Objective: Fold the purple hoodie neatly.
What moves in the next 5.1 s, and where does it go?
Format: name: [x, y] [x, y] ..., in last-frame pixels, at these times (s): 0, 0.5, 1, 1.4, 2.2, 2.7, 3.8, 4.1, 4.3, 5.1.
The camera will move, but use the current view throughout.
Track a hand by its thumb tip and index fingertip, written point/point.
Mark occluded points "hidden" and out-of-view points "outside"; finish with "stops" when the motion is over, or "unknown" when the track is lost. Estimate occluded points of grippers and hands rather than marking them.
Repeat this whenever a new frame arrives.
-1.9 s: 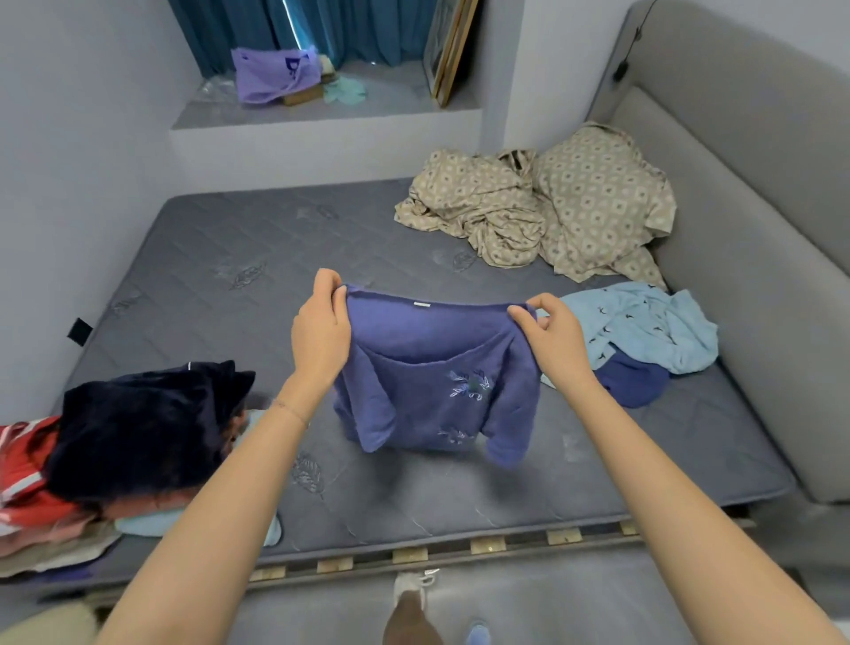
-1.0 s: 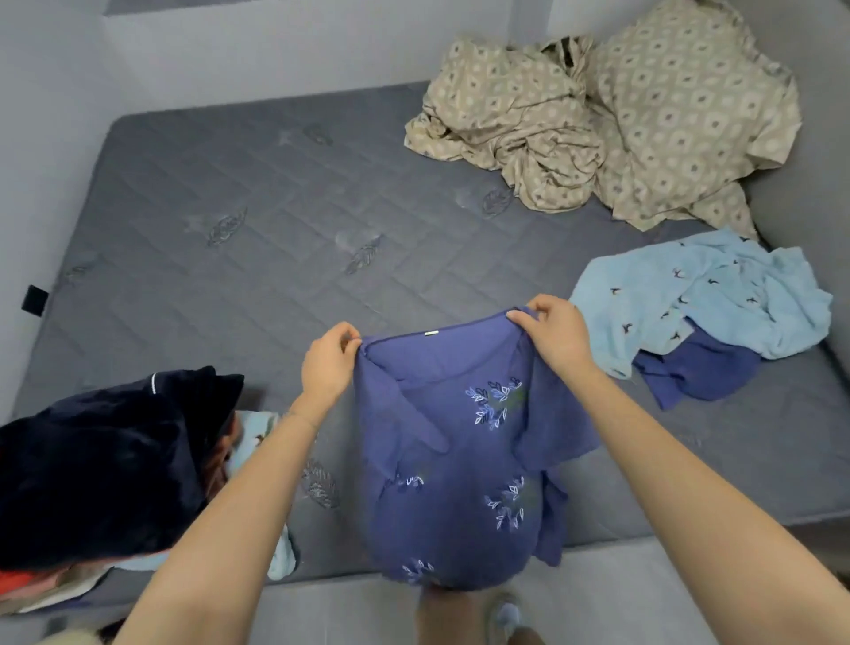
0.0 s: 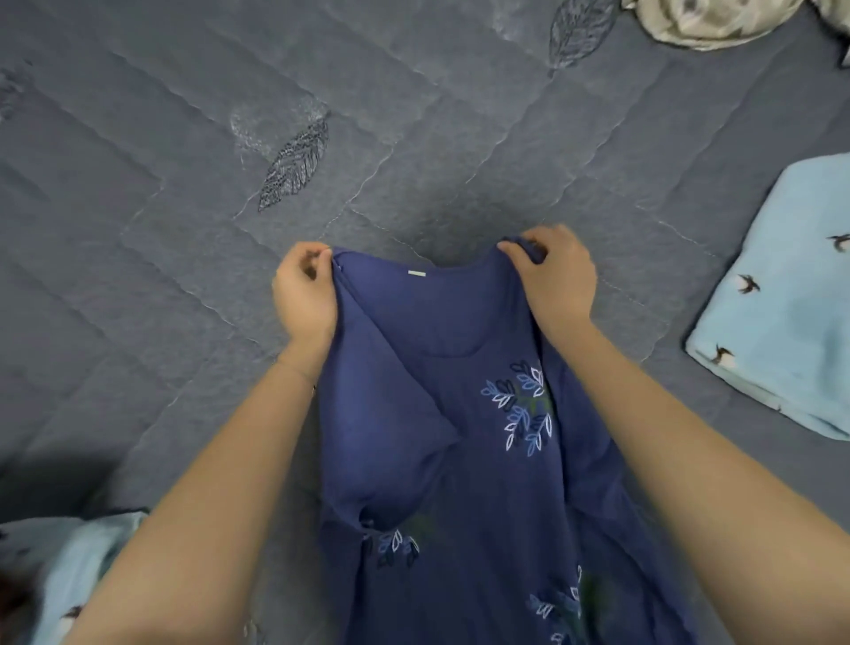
purple top with floral embroidery: [465, 492] [505, 511] [531, 509] [579, 493] [542, 488] [510, 508] [466, 506] [467, 512] [483, 509] [513, 515]
left hand: [322, 256]/[329, 256] [504, 311]/[511, 279] [586, 305]/[583, 302] [630, 263]/[635, 262] [582, 299]/[588, 254] [480, 408]/[426, 374] [187, 402]/[181, 415] [239, 423]/[241, 419] [341, 430]/[340, 399] [527, 403]/[507, 347]
right hand: [503, 240]/[514, 249] [594, 323]/[608, 327] [661, 345]/[667, 362] [766, 308]/[780, 283] [751, 303]/[751, 294] [524, 331]/[542, 282] [289, 418]/[292, 370] [314, 415]/[321, 370] [355, 373]/[349, 367] [566, 385]/[590, 337]

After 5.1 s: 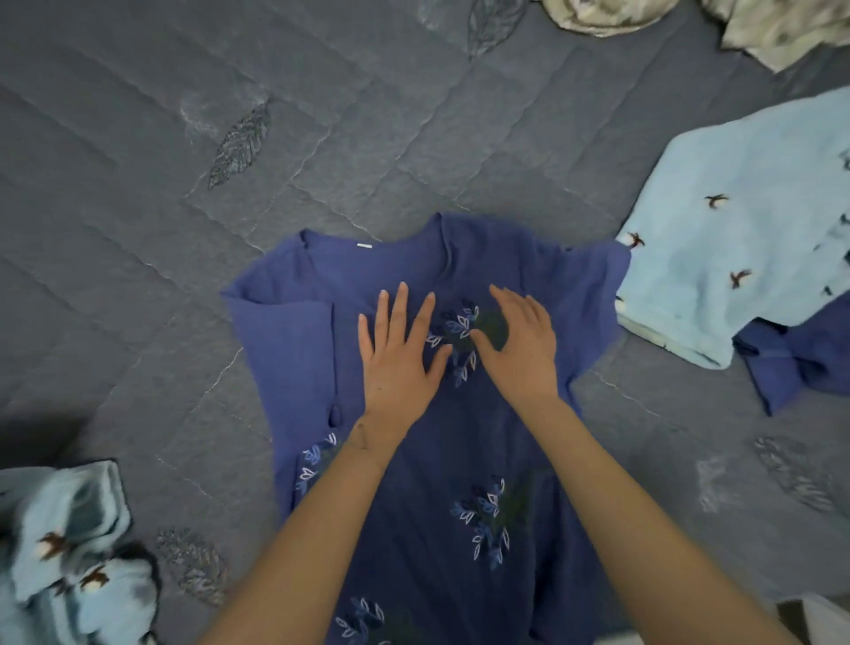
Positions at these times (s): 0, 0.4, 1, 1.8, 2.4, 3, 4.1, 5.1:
purple top with floral embroidery: [432, 439] [467, 439] [476, 427] [461, 441] [459, 446] [441, 460] [421, 483] [387, 393]
left hand: [444, 346]/[426, 299] [530, 319]/[524, 271] [552, 306]/[544, 263] [470, 297]/[473, 299] [470, 273]/[475, 271] [444, 430]/[421, 385] outside [292, 399]/[292, 391]
right hand: [475, 328]/[496, 287] [582, 290]/[626, 249] [618, 248]/[634, 261] [517, 333]/[534, 297] [490, 400]/[492, 382] [497, 437]/[506, 378] [620, 614]/[613, 605] [497, 344]/[495, 337]

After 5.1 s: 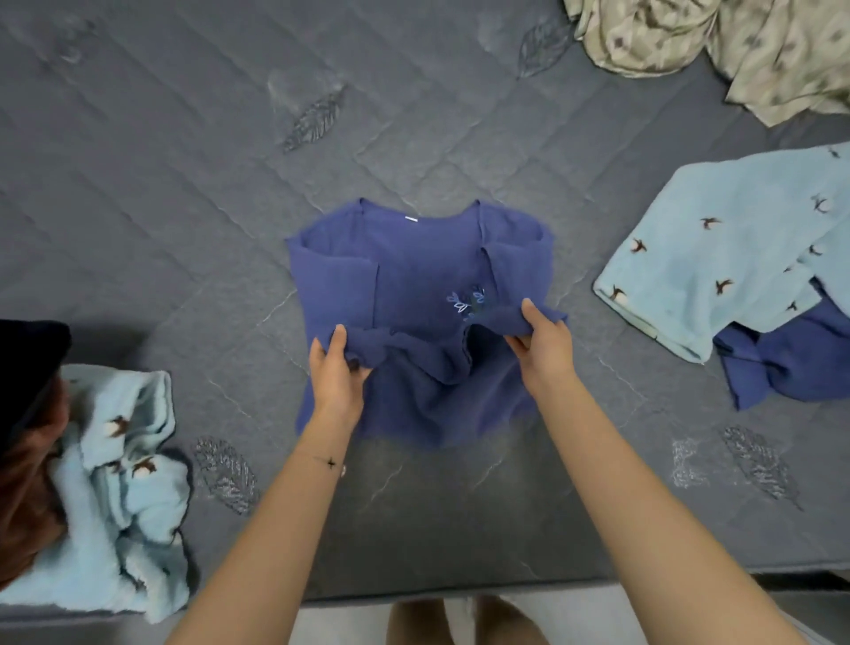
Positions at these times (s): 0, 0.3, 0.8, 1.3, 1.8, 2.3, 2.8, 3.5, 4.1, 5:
purple top with floral embroidery: [425, 332] [425, 302] [418, 281] [421, 283] [420, 284] [410, 284] [414, 285] [401, 285] [397, 285] [323, 279]
left hand: [345, 327]/[348, 319] [302, 254]/[306, 247] [314, 227]/[312, 216] [338, 292]/[311, 263] [321, 370]/[310, 379] [247, 396]/[254, 394] [298, 305]/[303, 275] [353, 278]/[348, 246] [443, 316]/[437, 292] [311, 331]/[264, 332]
right hand: [520, 304]/[518, 300] [544, 231]/[533, 225] [503, 210]/[509, 202] [507, 270]/[544, 241] [450, 327]/[474, 286] [456, 353]/[474, 311] [459, 329]/[475, 301] [476, 305]/[496, 275] [505, 266]/[515, 269] [261, 296]/[259, 245]

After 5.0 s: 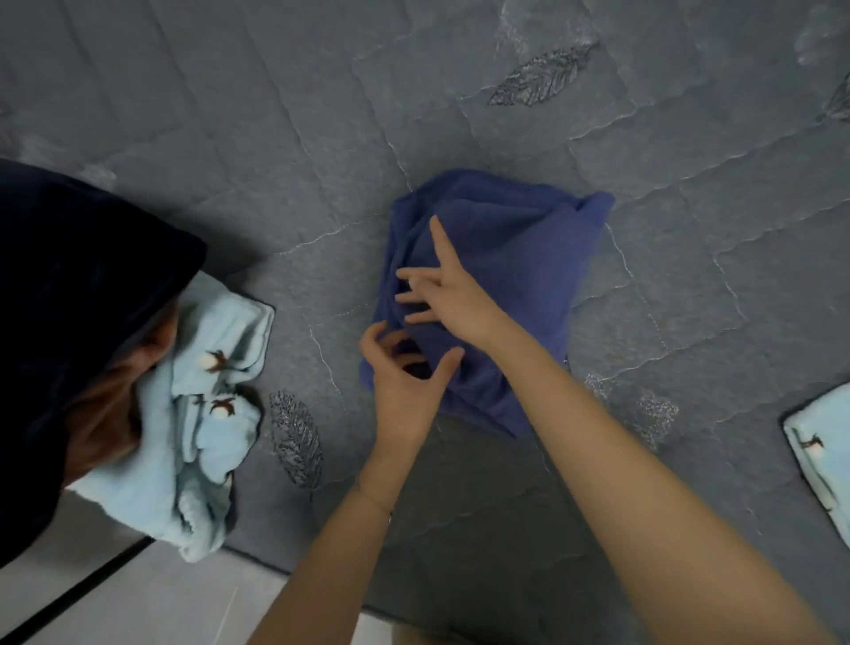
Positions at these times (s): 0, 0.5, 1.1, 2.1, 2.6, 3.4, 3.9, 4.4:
purple top with floral embroidery: [491, 293] [464, 299] [483, 319] [475, 348] [475, 310] [486, 441] hidden hidden
left hand: [455, 349]/[399, 323] [391, 359]/[382, 344] [422, 365]/[416, 373] [406, 307]/[407, 298] [411, 314]/[354, 280] [443, 353]/[419, 319] outside unknown
right hand: [414, 283]/[432, 219] [496, 279]/[510, 233] [511, 378]/[559, 357] [544, 316]/[540, 312] [514, 311]/[592, 286] [535, 337]/[544, 350] outside unknown

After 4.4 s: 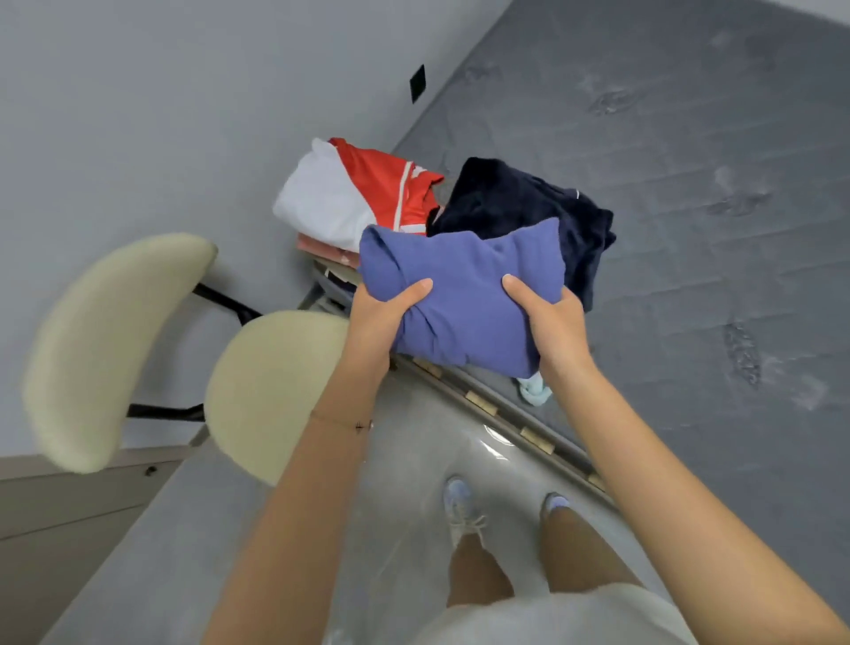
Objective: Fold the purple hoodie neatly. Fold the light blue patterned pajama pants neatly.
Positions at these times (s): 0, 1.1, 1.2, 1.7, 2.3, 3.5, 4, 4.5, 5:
purple top with floral embroidery: [465, 295] [328, 140] [331, 150] [321, 114] [405, 165] hidden hidden hidden hidden
left hand: [427, 281]/[402, 255] [330, 168]/[316, 158] [328, 178]/[312, 166] [385, 165]/[383, 129] [721, 311]/[741, 252] outside outside outside outside
right hand: [505, 277]/[510, 278] [381, 179]/[389, 179] [382, 190]/[394, 190] [417, 171]/[455, 149] [734, 315]/[818, 303] outside outside outside outside

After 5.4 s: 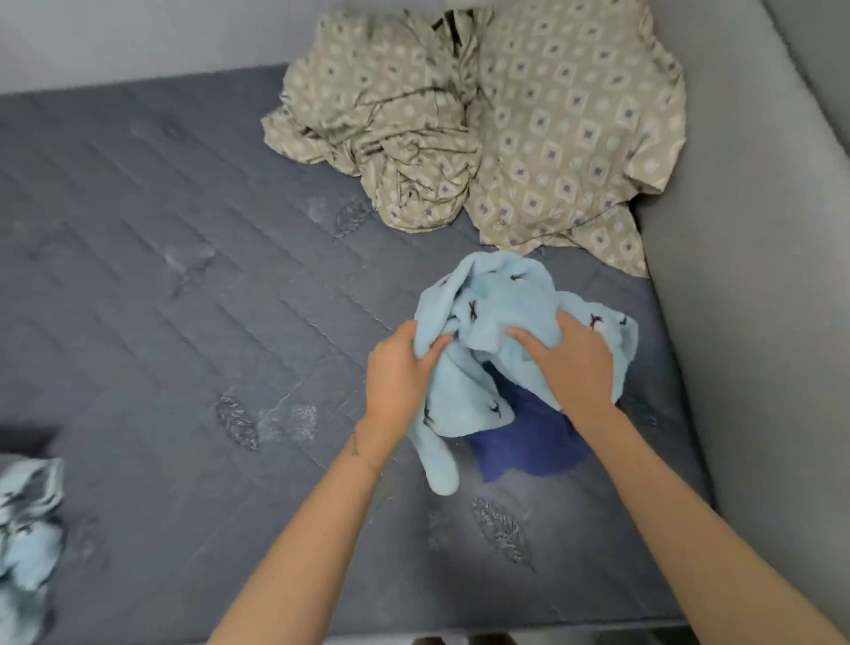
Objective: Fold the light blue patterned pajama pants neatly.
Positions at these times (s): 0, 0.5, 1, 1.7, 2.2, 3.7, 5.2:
light blue patterned pajama pants: [498, 332] [218, 424] [5, 467] [161, 413] [209, 414] outside outside
left hand: [445, 332]/[428, 346] [109, 374]/[107, 404] outside [136, 430]/[133, 409] [205, 484]/[203, 491] outside outside
right hand: [508, 326]/[541, 345] [191, 349]/[270, 350] outside/[50, 417] [199, 438]/[260, 398] [184, 522]/[250, 478] outside outside

